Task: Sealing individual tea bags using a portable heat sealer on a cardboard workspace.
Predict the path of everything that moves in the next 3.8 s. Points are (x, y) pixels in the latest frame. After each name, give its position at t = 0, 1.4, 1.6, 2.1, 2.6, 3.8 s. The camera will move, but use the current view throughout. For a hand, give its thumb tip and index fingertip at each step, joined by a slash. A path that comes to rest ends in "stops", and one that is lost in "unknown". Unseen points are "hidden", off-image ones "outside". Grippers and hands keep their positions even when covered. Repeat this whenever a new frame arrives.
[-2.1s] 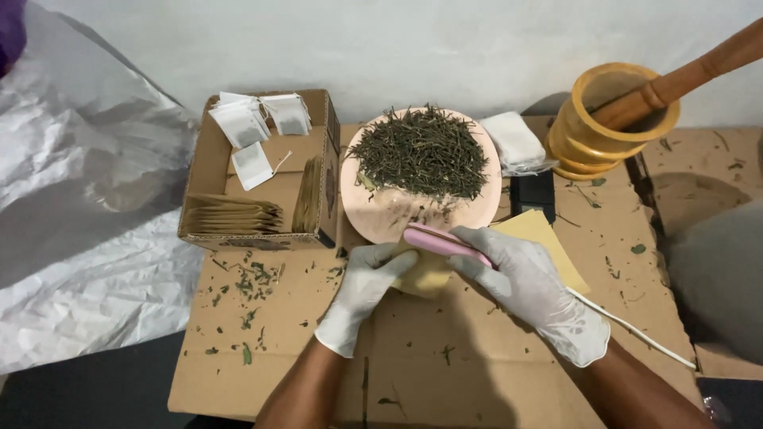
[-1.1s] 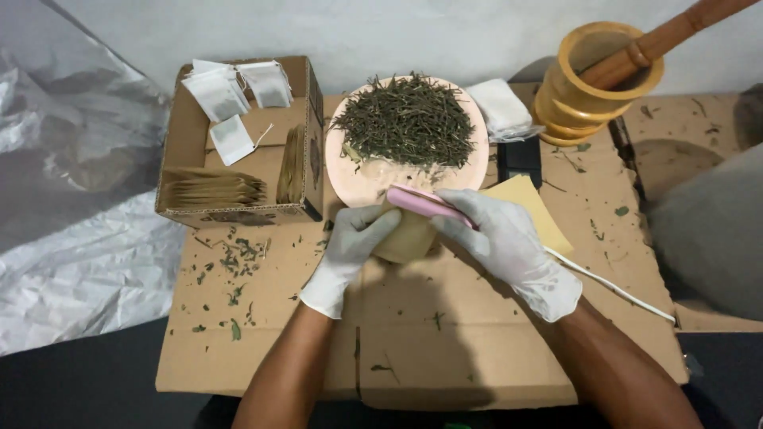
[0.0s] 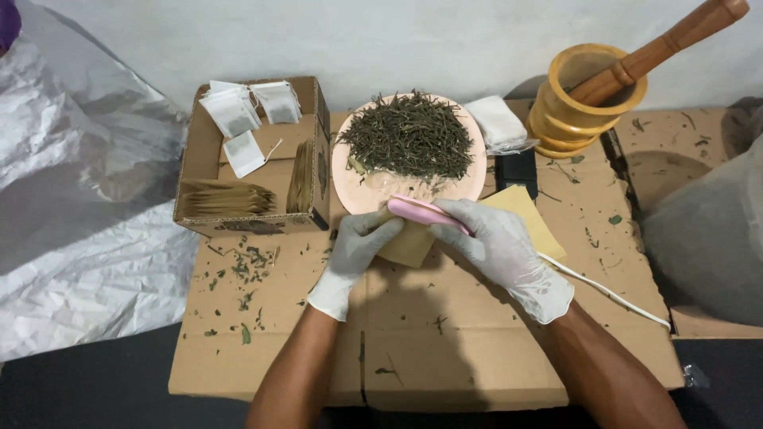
left hand: (401, 225)/(404, 215) (402, 227)/(407, 221) (404, 228)/(407, 227) (404, 232)/(404, 237) (406, 232)/(408, 240) (408, 239)/(407, 241)

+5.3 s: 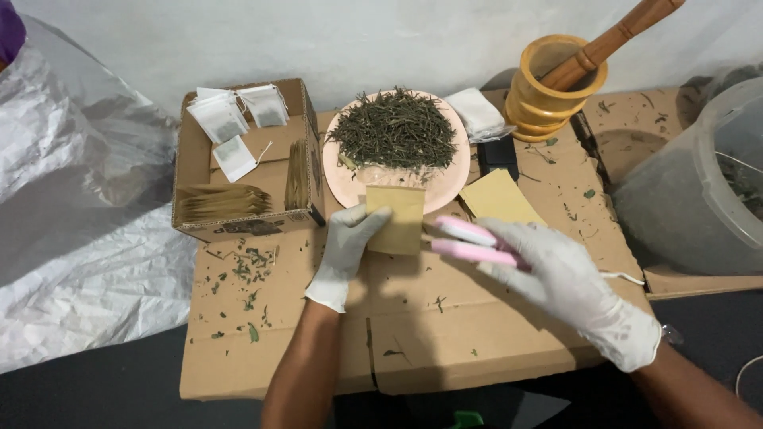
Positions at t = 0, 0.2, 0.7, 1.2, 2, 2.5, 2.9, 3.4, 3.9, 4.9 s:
pink heat sealer: (486, 244) (479, 274) (472, 287) (472, 284) (477, 287) stops
brown paper pouch: (395, 219) (395, 218) (394, 219) (395, 220) (403, 227) (403, 226) (404, 220) (394, 208) (409, 220) (397, 236)
left hand: (385, 213)/(390, 216) (385, 213)/(390, 216) (383, 213)/(389, 209) (384, 215)/(380, 229) (396, 219)/(396, 225) (397, 219)/(399, 221) (396, 220)/(398, 219) (386, 214)/(390, 218) (369, 207)/(372, 180) (362, 229)/(375, 229)
right hand: (484, 269)/(478, 222) (470, 296)/(461, 260) (466, 306)/(459, 264) (464, 308)/(461, 260) (463, 261)/(467, 228) (420, 236)/(427, 227) (415, 224)/(427, 231) (418, 231)/(426, 230) (445, 226)/(444, 217) (427, 249)/(412, 235)

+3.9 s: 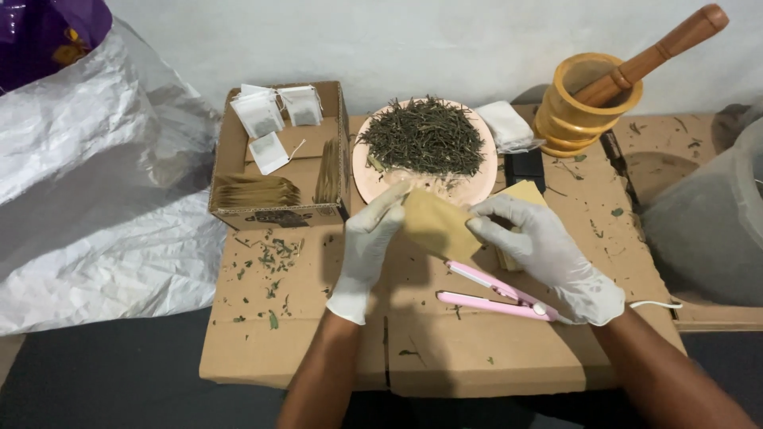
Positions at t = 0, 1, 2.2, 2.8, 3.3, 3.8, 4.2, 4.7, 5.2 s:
brown paper pouch: (440, 224) (429, 238) (275, 141) (263, 168) (263, 177) (261, 185) (266, 188) (258, 183) (251, 179)
left hand: (403, 208)/(406, 182) (395, 228)/(408, 229) (254, 132)/(251, 126) (243, 155)/(248, 136) (243, 166)/(246, 150) (245, 163)/(251, 153) (293, 181)/(281, 151) (289, 165)/(280, 151) (258, 114)/(253, 124)
right hand: (475, 232)/(474, 224) (458, 253)/(444, 238) (596, 216)/(594, 201) stops

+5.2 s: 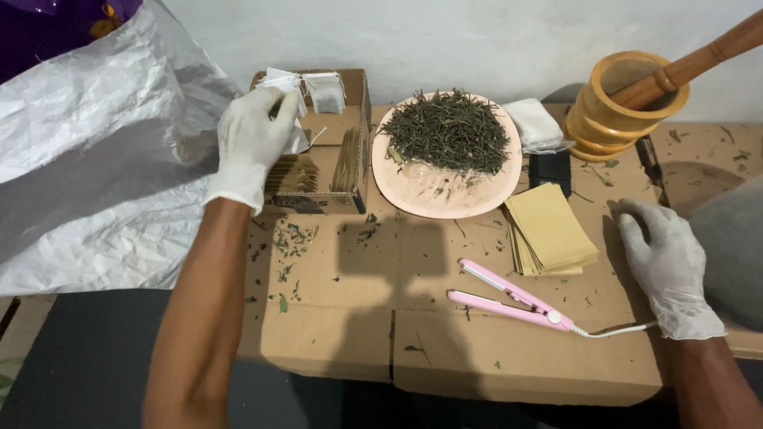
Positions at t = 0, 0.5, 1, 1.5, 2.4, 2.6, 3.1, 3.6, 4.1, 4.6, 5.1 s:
pink heat sealer: (515, 302) (515, 302) (492, 289) (498, 291) (646, 238) (637, 238) (627, 243) (631, 263) stops
left hand: (290, 98)/(285, 108) (402, 239)/(398, 237) (393, 253)/(392, 247) (391, 252)/(391, 244) (392, 251)/(394, 244) (391, 252)/(395, 245) (392, 252)/(394, 248) stops
right hand: (627, 222)/(626, 209) (589, 252)/(586, 227) (475, 304)/(478, 254) (491, 319)/(499, 264) (624, 253)/(668, 237) (617, 249)/(659, 235) (608, 256)/(650, 238) (646, 240)/(673, 216) (480, 250)/(476, 223) (431, 264)/(427, 249) (427, 266)/(425, 254)

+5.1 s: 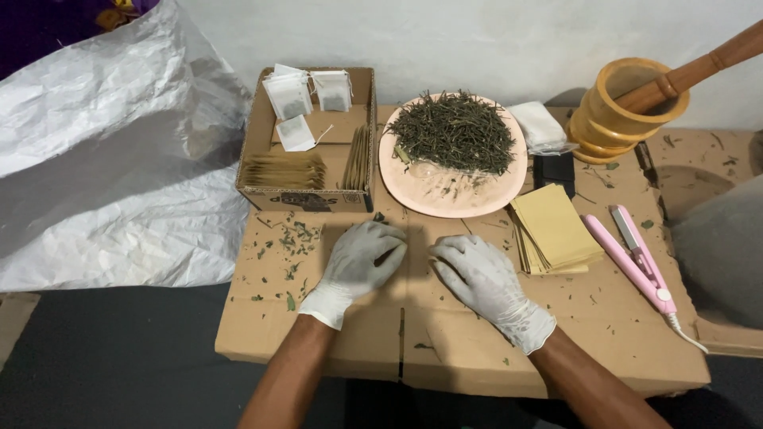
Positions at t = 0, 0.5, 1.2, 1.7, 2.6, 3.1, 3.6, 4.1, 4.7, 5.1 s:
white tea bag with string: (294, 133) (294, 133) (294, 133) (294, 133) (307, 137) (300, 133) (293, 114) (302, 98) (428, 124) (489, 162)
left hand: (406, 249)/(403, 250) (405, 251)/(402, 251) (315, 170)/(324, 152) (310, 104)/(310, 96) (308, 150)/(298, 140) (296, 135)/(293, 126) (291, 116)/(289, 107) (287, 78)/(301, 72) (410, 101)/(436, 85) (523, 162)/(523, 160)
right hand: (437, 264)/(434, 253) (436, 264)/(434, 254) (438, 264)/(434, 254) (441, 265)/(436, 254) (440, 267)/(432, 254) (441, 268)/(432, 255) (441, 264)/(433, 254) (443, 263)/(436, 253) (478, 233)/(501, 182) (509, 201)/(528, 170)

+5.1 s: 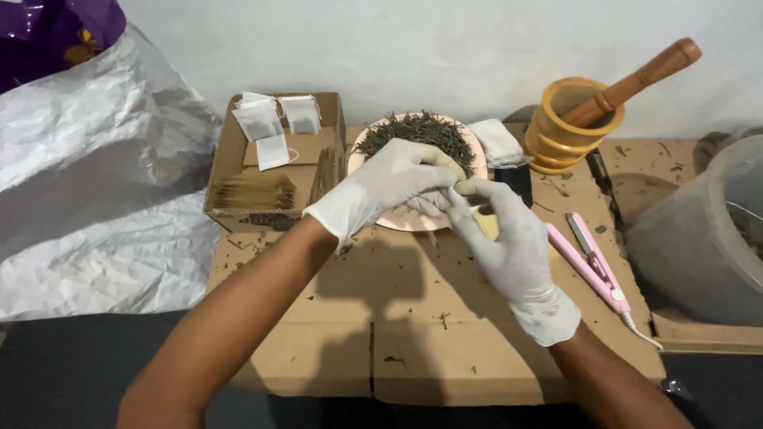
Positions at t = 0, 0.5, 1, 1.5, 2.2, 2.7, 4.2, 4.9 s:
pink heat sealer: (591, 262) (591, 262) (591, 262) (591, 262) (591, 262) (580, 254) (515, 274) (507, 276)
white tea bag with string: (420, 179) (497, 223) (505, 228) (479, 238) (447, 229) (430, 240) (472, 274) (480, 276)
left hand: (455, 179)/(458, 177) (457, 242)/(449, 190) (477, 302)/(467, 233) (474, 252)/(448, 192) (438, 248)/(424, 190) (426, 257)/(415, 204) (466, 284)/(473, 230) (472, 285)/(476, 240)
right hand: (445, 215)/(459, 186) (492, 217)/(493, 173) (503, 225)/(529, 160) (477, 239)/(494, 173) (604, 262)/(616, 223) (569, 269)/(600, 253) (530, 296)/(522, 261) (506, 291)/(502, 266)

